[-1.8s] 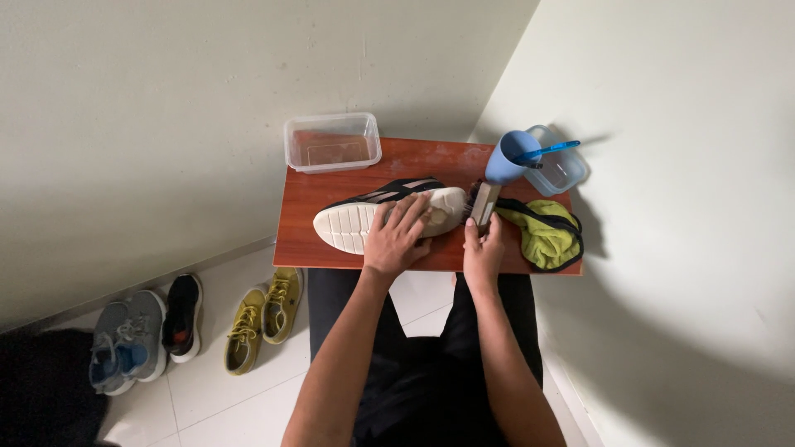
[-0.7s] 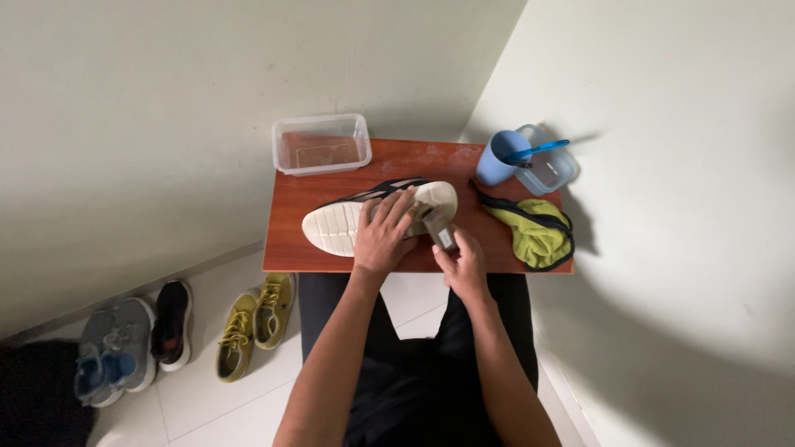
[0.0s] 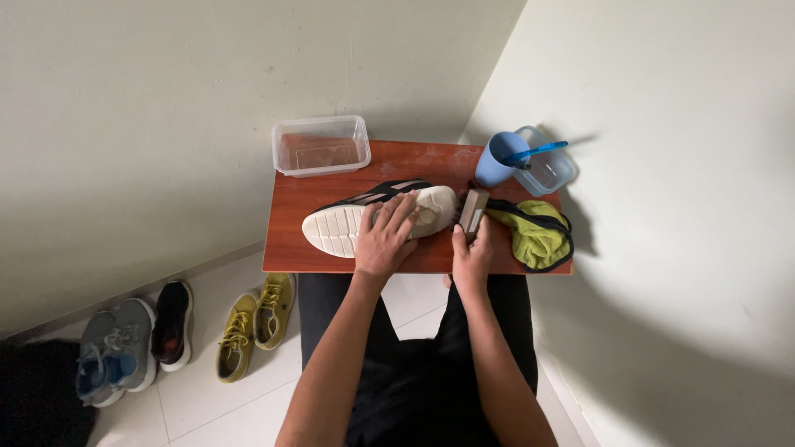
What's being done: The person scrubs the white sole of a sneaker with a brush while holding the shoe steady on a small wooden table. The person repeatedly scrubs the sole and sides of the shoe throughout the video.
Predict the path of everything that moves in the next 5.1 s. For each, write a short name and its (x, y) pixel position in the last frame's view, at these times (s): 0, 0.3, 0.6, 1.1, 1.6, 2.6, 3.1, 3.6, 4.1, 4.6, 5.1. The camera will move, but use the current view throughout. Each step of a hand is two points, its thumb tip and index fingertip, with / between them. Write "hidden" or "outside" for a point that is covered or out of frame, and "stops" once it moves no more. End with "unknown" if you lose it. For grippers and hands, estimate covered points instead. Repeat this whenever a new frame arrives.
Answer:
brown wooden shoe brush: (471, 211) (452, 220) (457, 215) (452, 214) (462, 204) (445, 212) (454, 212) (462, 214) (453, 220) (460, 222) (465, 222)
right hand: (458, 225)/(482, 210) (443, 234)/(469, 215) (445, 229)/(473, 213) (443, 228)/(469, 210) (451, 218)/(479, 202) (435, 226)/(461, 206) (442, 225)/(464, 205) (449, 228)/(472, 212) (442, 233)/(461, 213) (449, 235)/(463, 225) (451, 238)/(467, 233)

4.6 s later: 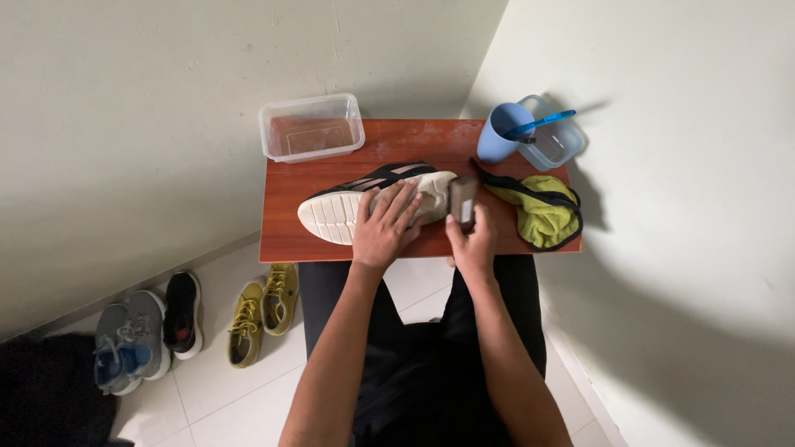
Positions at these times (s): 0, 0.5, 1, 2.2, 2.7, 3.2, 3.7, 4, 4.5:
right hand: (451, 217)/(466, 206) (453, 219)/(470, 213) (454, 217)/(471, 208) (453, 204)/(480, 188) (444, 208)/(470, 191) (452, 205)/(474, 195) (451, 210)/(466, 206) (451, 214)/(472, 220) (454, 216)/(475, 224)

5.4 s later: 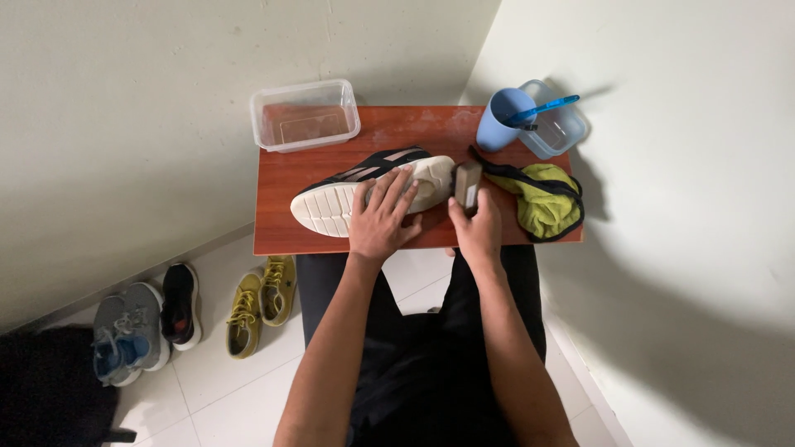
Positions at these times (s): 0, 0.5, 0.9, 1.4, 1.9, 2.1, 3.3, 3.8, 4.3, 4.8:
brown wooden shoe brush: (466, 186) (469, 180) (447, 179) (449, 193) (448, 176) (450, 183) (465, 186) (467, 196) (472, 191) (458, 160)
right hand: (452, 200)/(470, 207) (459, 195)/(483, 184) (438, 200)/(463, 173) (426, 218)/(459, 213) (435, 199)/(461, 197) (429, 207)/(460, 205) (453, 206)/(475, 192) (457, 214)/(477, 200) (468, 205)/(481, 192) (446, 182)/(468, 160)

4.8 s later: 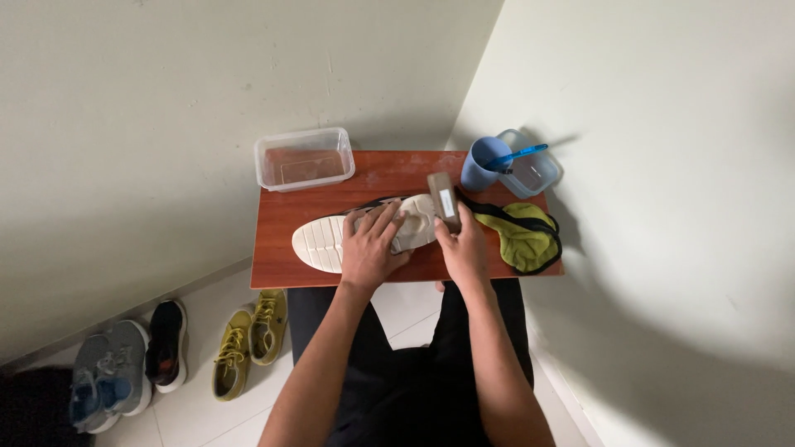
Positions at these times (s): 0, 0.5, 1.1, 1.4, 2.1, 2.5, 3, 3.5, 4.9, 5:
brown wooden shoe brush: (443, 200) (453, 202) (437, 212) (446, 212) (448, 222) (458, 219) (451, 225) (455, 225) (449, 224) (448, 225)
left hand: (408, 248)/(404, 214) (402, 231)/(402, 209) (407, 254)/(411, 207) (408, 253)/(415, 214) (409, 251)/(412, 223) (409, 252)/(410, 222) (408, 252)/(411, 222) (406, 249)/(411, 219) stops
right hand: (433, 220)/(453, 200) (448, 219)/(467, 211) (427, 235)/(451, 214) (435, 232)/(456, 213) (435, 243)/(455, 241) (446, 239)/(464, 241) (436, 247)/(457, 245) (437, 248)/(459, 242) (434, 245)/(456, 245) (429, 246)/(452, 243)

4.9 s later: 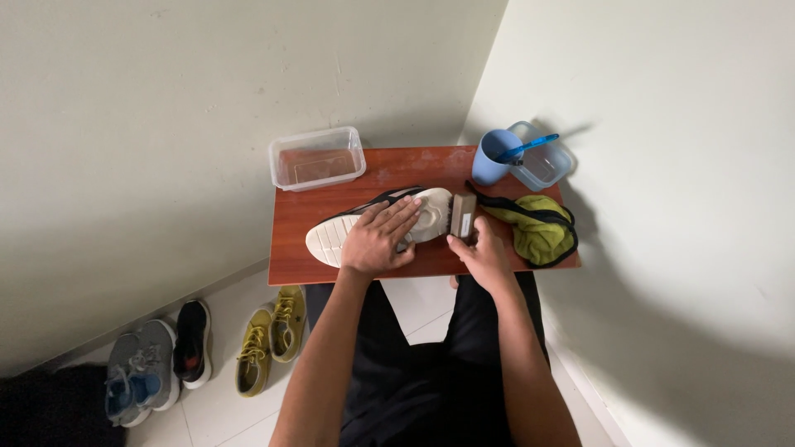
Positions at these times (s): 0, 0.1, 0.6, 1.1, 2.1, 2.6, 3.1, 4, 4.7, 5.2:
brown wooden shoe brush: (461, 217) (461, 218) (463, 215) (459, 215) (446, 216) (442, 212) (442, 212) (451, 208) (452, 206) (460, 206)
right hand: (447, 238)/(469, 238) (441, 240)/(465, 236) (446, 235)/(467, 231) (445, 233)/(468, 222) (428, 236)/(452, 217) (430, 227)/(451, 212) (428, 230)/(451, 211) (440, 224)/(463, 198) (445, 227)/(467, 194) (455, 225)/(481, 195)

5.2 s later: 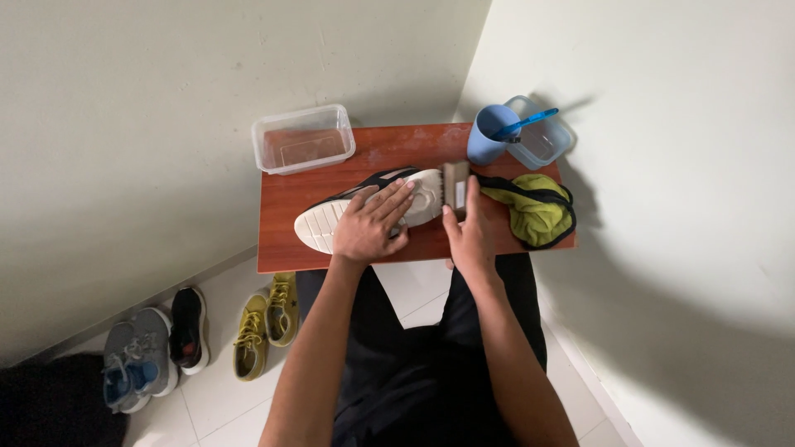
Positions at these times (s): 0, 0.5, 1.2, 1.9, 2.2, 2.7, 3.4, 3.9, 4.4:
brown wooden shoe brush: (455, 187) (460, 189) (445, 206) (454, 202) (455, 201) (452, 206) (458, 201) (445, 209) (441, 215)
right hand: (449, 207)/(476, 175) (450, 208)/(476, 190) (436, 227)/(457, 201) (441, 221)/(461, 214) (445, 218)/(464, 214) (439, 224)/(463, 222) (445, 217)/(465, 210) (434, 227)/(454, 227) (426, 235)/(453, 229)

